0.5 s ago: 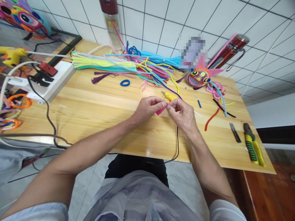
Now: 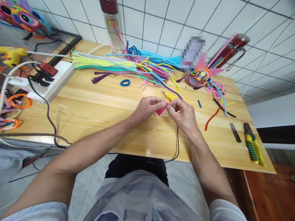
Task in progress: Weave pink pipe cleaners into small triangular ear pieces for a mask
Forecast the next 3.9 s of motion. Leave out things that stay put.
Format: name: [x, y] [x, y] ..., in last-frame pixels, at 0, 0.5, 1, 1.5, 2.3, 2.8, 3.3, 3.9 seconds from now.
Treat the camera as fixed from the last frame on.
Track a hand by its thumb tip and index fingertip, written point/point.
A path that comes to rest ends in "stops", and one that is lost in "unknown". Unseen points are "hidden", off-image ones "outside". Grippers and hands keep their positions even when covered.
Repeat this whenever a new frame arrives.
pink woven pipe cleaner triangle: [161, 110] [161, 110] [161, 106] [160, 109] [160, 109] [162, 105] [160, 104] [159, 106]
left hand: [169, 104]/[165, 106] [169, 103]/[165, 105] [166, 97]/[164, 101] [168, 102]/[162, 107] [168, 100]/[162, 105] [162, 107]/[164, 101] [161, 104]/[163, 103] [164, 105]/[163, 105]

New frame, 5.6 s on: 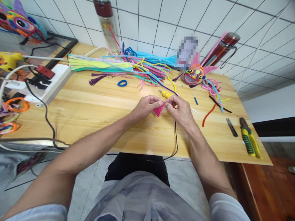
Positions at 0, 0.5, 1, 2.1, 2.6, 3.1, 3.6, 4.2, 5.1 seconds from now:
pink woven pipe cleaner triangle: [158, 110] [158, 110] [156, 101] [157, 103] [154, 82] [167, 76] [166, 81] [170, 89] [171, 93]
yellow and green pliers: [248, 138] [248, 138] [248, 138] [281, 133] [184, 103] [181, 90] [179, 95] stops
left hand: [166, 103]/[161, 104] [161, 102]/[159, 103] [157, 95]/[155, 96] [159, 96]/[155, 97] [154, 70]/[150, 74] [169, 65]/[165, 70] [170, 72]/[165, 75] [177, 79]/[170, 82] [171, 88]/[168, 90]
right hand: [164, 103]/[165, 106] [166, 100]/[167, 99] [233, 123]/[235, 121] [280, 139]/[264, 134] [179, 114]/[173, 113] [176, 99]/[174, 99] [176, 104]/[173, 103] stops

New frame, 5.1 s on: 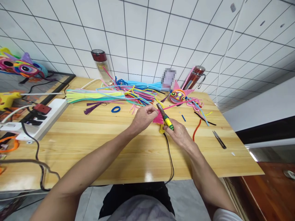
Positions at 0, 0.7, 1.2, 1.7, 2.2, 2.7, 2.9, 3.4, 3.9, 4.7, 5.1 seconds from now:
pink woven pipe cleaner triangle: [158, 118] [157, 120] [156, 119] [158, 115] [163, 121] [168, 125] [169, 125] [168, 123] [170, 127] stops
yellow and green pliers: [165, 118] [165, 119] [165, 118] [198, 131] [233, 139] [241, 155] stops
pink pipe cleaner offcut: hidden hidden hidden hidden hidden hidden hidden hidden hidden [185, 126] [181, 139]
left hand: [157, 113]/[156, 116] [158, 113]/[154, 116] [157, 113]/[154, 116] [157, 109]/[154, 112] [165, 115]/[162, 117] [170, 118]/[166, 121] [169, 119]/[168, 122] [167, 118]/[168, 122] [171, 122]/[170, 125] [175, 122]/[171, 121] [174, 125]/[173, 124]
right hand: [165, 127]/[163, 124] [167, 127]/[166, 125] [166, 126]/[162, 121] [194, 138]/[194, 139] [230, 143]/[233, 144] [181, 125]/[184, 115] [181, 117]/[178, 117] [171, 124]/[169, 122] [183, 118]/[182, 119] [178, 131]/[185, 138] [174, 130]/[176, 126]

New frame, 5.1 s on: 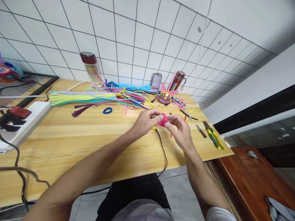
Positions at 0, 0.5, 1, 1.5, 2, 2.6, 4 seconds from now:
pink woven pipe cleaner triangle: [163, 120] [161, 121] [157, 120] [159, 122] [158, 114] [148, 100] [147, 99]
small black thread snips: [201, 131] [201, 131] [201, 131] [199, 128] [199, 122] [158, 93] [152, 92]
pink pipe cleaner offcut: [171, 126] [170, 119] [179, 123] [175, 124] stops
left hand: [164, 118]/[164, 118] [165, 116]/[163, 117] [161, 114]/[157, 116] [165, 116]/[159, 117] [161, 108]/[156, 110] [148, 91]/[144, 95] [147, 89]/[145, 93]
right hand: [164, 122]/[166, 120] [163, 119]/[164, 119] [170, 123]/[169, 121] [199, 130]/[202, 129] [199, 123]/[195, 121] [158, 101]/[156, 102] [153, 100]/[152, 103]

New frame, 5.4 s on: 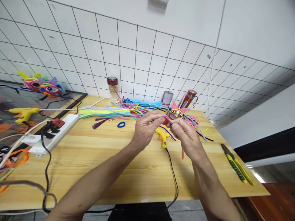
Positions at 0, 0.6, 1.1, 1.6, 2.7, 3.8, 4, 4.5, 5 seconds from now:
pink woven pipe cleaner triangle: [165, 120] [165, 122] [166, 121] [165, 122] [166, 124] [158, 121] [159, 121] [159, 121] [161, 125]
small black thread snips: [170, 121] [171, 125] [175, 127] [173, 118] [176, 121] [179, 119] [179, 120] [177, 122] [179, 132]
left hand: [166, 118]/[167, 118] [167, 119]/[168, 118] [166, 118]/[166, 118] [166, 116]/[163, 116] [169, 120]/[165, 120] [169, 122]/[166, 120] [170, 123]/[166, 121] [170, 123]/[167, 127] [173, 129]/[170, 128]
right hand: [172, 123]/[169, 130] [173, 123]/[166, 132] [179, 122]/[170, 131] [175, 122]/[171, 120] [168, 123]/[170, 125] [169, 121]/[170, 120] [169, 122]/[170, 123] [177, 124]/[173, 126] [182, 132]/[176, 141]

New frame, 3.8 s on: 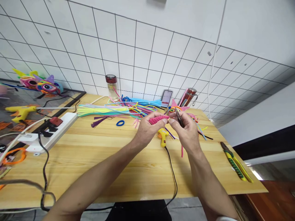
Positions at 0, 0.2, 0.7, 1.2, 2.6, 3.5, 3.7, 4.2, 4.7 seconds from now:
pink woven pipe cleaner triangle: [158, 119] [158, 119] [158, 119] [160, 123] [163, 126] [163, 127] stops
small black thread snips: [179, 117] [178, 118] [177, 120] [179, 130] [178, 134] [177, 136] [177, 136] [177, 135] [179, 127]
left hand: [168, 120]/[165, 118] [169, 121]/[165, 120] [169, 121]/[166, 125] [173, 127]/[170, 127] [172, 130]/[171, 131] [173, 133]/[170, 135] [173, 133]/[170, 136] [173, 132]/[168, 134] [170, 132]/[171, 133]
right hand: [169, 119]/[169, 118] [168, 120]/[169, 121] [176, 122]/[172, 124] [181, 130]/[176, 140] [181, 133]/[177, 142] [179, 136]/[178, 143] [177, 137]/[180, 145] [180, 134]/[176, 141] [172, 130]/[175, 134]

